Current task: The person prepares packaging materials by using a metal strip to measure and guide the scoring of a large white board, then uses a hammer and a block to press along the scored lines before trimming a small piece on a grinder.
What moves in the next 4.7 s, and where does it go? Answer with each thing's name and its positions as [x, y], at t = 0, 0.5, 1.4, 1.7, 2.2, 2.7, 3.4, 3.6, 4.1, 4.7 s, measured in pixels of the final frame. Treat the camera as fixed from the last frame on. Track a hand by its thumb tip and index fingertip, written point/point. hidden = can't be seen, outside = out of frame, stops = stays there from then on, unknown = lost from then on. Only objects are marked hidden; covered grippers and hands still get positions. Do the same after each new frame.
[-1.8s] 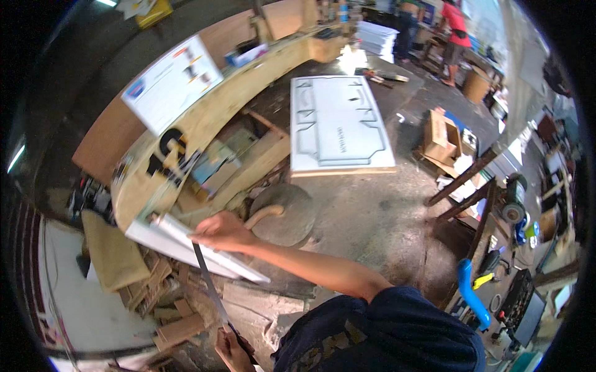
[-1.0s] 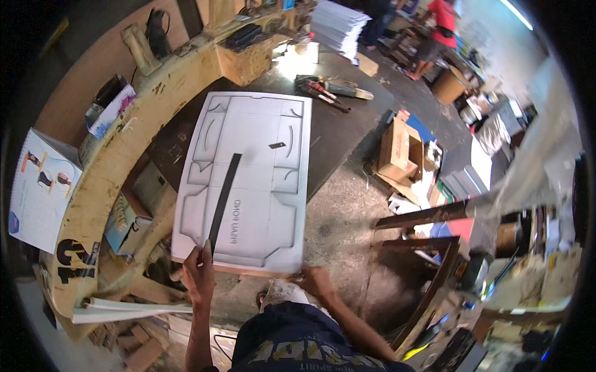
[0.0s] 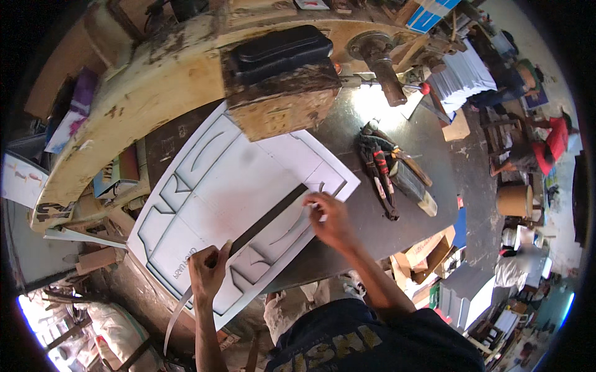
long dark metal strip: [235, 247] [268, 215] [272, 219] [273, 214] [269, 221] [267, 223] [269, 221] [268, 222] [261, 230] [248, 246]
small dark metal blade piece: [298, 191] [320, 157] [317, 156] [320, 157] [320, 170] [320, 184] [326, 182] [327, 180] [330, 174] [323, 172]
left hand: [227, 244]/[217, 265] [264, 219]/[253, 235] [262, 233]/[267, 217] [266, 227]/[269, 212] [283, 214]/[290, 197] [282, 212]/[291, 195] [285, 210]/[292, 193] [285, 211]/[293, 193] [285, 213]/[292, 192] [269, 231]/[274, 216]
right hand: [314, 209]/[306, 202] [332, 166]/[326, 163] [332, 159]/[319, 158] [333, 162]/[322, 160] [344, 147]/[336, 134] [331, 179]/[334, 177] [324, 174]/[324, 175] [325, 172]/[326, 174] [327, 167]/[326, 167] [320, 169]/[323, 162]

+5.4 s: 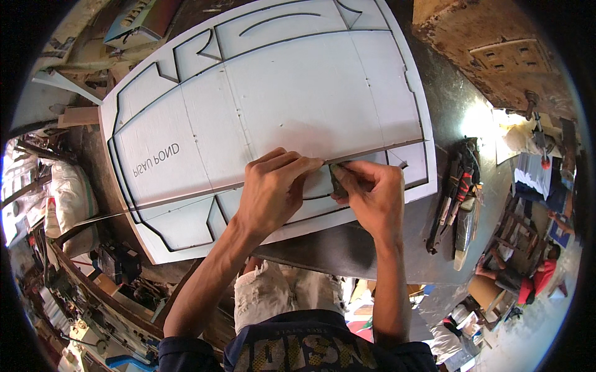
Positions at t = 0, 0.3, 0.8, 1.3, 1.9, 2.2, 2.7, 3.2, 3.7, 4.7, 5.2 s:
long dark metal strip: [251, 183] [243, 185] [221, 188] [223, 194] [223, 194] [225, 194] [228, 192] [225, 193] [225, 194] [221, 190] [76, 281]
small dark metal blade piece: [336, 180] [346, 180] [346, 165] [351, 162] [352, 165] [256, 207] [259, 202] [253, 218] [235, 208] [258, 127] [152, 222]
left hand: [299, 174]/[317, 161] [298, 173]/[318, 159] [207, 205]/[211, 186] [198, 214]/[209, 194] [200, 214]/[213, 194] [201, 216]/[213, 194] [201, 213]/[216, 191] [197, 211]/[216, 193] [202, 213]/[216, 194] [197, 200]/[213, 189] [65, 307]/[61, 303]
right hand: [338, 169]/[337, 173] [349, 166]/[346, 161] [348, 157]/[352, 154] [350, 154]/[355, 150] [352, 156]/[356, 152] [260, 200]/[262, 199] [263, 195]/[263, 198] [258, 220]/[261, 199] [241, 216]/[246, 208] [272, 123]/[282, 120] [151, 247]/[155, 224]

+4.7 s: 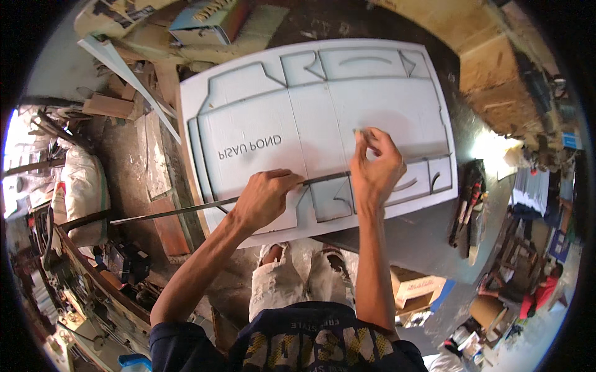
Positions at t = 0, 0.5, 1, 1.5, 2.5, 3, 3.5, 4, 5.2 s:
long dark metal strip: [305, 182] [135, 251] [93, 362] outside [136, 343] [123, 318] [122, 313] [123, 311] [138, 317]
small dark metal blade piece: [358, 135] [327, 174] hidden hidden hidden hidden hidden hidden hidden
chrome press lever: hidden hidden [71, 328] [71, 328] [80, 335] [80, 344] [84, 341] [87, 337] [78, 330]
left hand: [281, 190]/[299, 181] [125, 275]/[127, 266] outside outside [145, 354]/[149, 356] [126, 326]/[131, 326] [129, 330]/[129, 326] [132, 330]/[133, 325] [140, 326]/[148, 323]
right hand: [368, 134]/[375, 133] [317, 195]/[300, 185] [53, 217]/[56, 214] [92, 315]/[95, 316] [65, 329]/[69, 320] [68, 345]/[65, 335] [63, 339]/[62, 333] [65, 333]/[65, 324] [90, 264]/[88, 260]

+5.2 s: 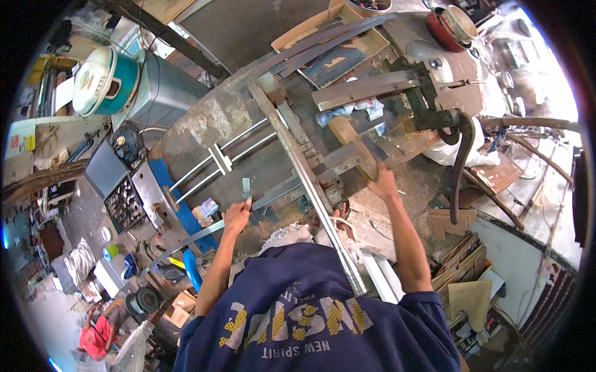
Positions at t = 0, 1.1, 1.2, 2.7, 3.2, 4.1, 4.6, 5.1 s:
long dark metal strip: [263, 200] [255, 201] [256, 199] [278, 199] [289, 193] [275, 196] [290, 197] [292, 200]
chrome press lever: [319, 206] [319, 206] [319, 206] [295, 198] [303, 187] [321, 205] [294, 210] [281, 211]
wooden block: [354, 146] [368, 146] [370, 146] [363, 150] stops
left hand: [250, 200]/[248, 212] [248, 203]/[244, 204] [248, 203]/[244, 205] [273, 204]/[264, 203] [277, 200]/[266, 198] [259, 202]/[256, 200] [268, 205]/[262, 208] [272, 205]/[253, 212]
right hand: [368, 179]/[376, 166] [366, 176]/[385, 159] [368, 175]/[386, 159] [327, 270]/[339, 270] [331, 244]/[334, 245] [389, 131]/[390, 134] [329, 268]/[343, 284] [334, 284]/[329, 283]

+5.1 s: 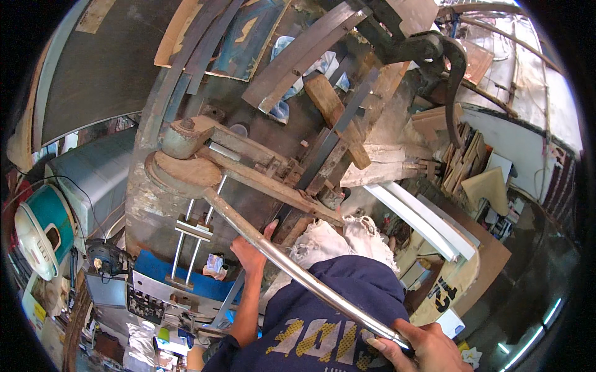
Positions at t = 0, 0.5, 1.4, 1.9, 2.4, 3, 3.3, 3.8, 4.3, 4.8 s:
long dark metal strip: [287, 206] [283, 213] [284, 212] [283, 206] [240, 205] [189, 196] [198, 158] [228, 204] [213, 148] [231, 105]
chrome press lever: [296, 270] [293, 266] [297, 211] [315, 244] stops
dark curved cutter lever: [453, 91] [453, 91] [453, 91] [453, 91] [453, 91] [453, 91] [453, 91] [432, 77] [427, 76] [466, 81]
left hand: [271, 225]/[258, 242] [270, 230]/[260, 241] [273, 223]/[261, 234] [260, 241]/[257, 247] [228, 239]/[227, 249] [167, 230]/[167, 243] [173, 202]/[171, 209] [244, 215]/[230, 221] [223, 112]/[213, 114] [221, 108]/[214, 127]
right hand: [388, 343]/[382, 334] [382, 339]/[389, 335] [353, 262]/[365, 263] [360, 123]/[350, 125] [299, 74]/[298, 76] [299, 68]/[304, 68] [373, 115]/[372, 110] [436, 110]/[437, 109] [436, 110]/[434, 114] [489, 135]/[493, 142]

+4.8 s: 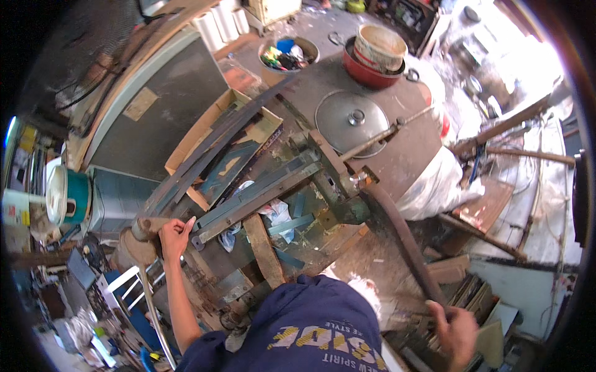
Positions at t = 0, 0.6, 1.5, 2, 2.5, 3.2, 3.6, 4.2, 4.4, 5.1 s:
long dark metal strip: [207, 219] [244, 206] [314, 168] [315, 170] [320, 170] [373, 143] [411, 214] [450, 354] outside hidden
dark curved cutter lever: [408, 246] [399, 213] [417, 255] [409, 263] [410, 275] [377, 253] [394, 271] hidden hidden hidden
left hand: [198, 218]/[191, 228] [240, 209]/[244, 196] [302, 179]/[309, 168] [299, 179]/[305, 171] [301, 179]/[308, 170] [341, 166]/[326, 154] [331, 134]/[327, 132] [433, 302]/[434, 307] outside outside
right hand: [434, 310]/[448, 316] [458, 287]/[489, 282] [466, 317]/[486, 310] [460, 329]/[477, 318] [434, 329]/[444, 319] [387, 294]/[397, 296] [379, 278]/[390, 283] outside outside outside

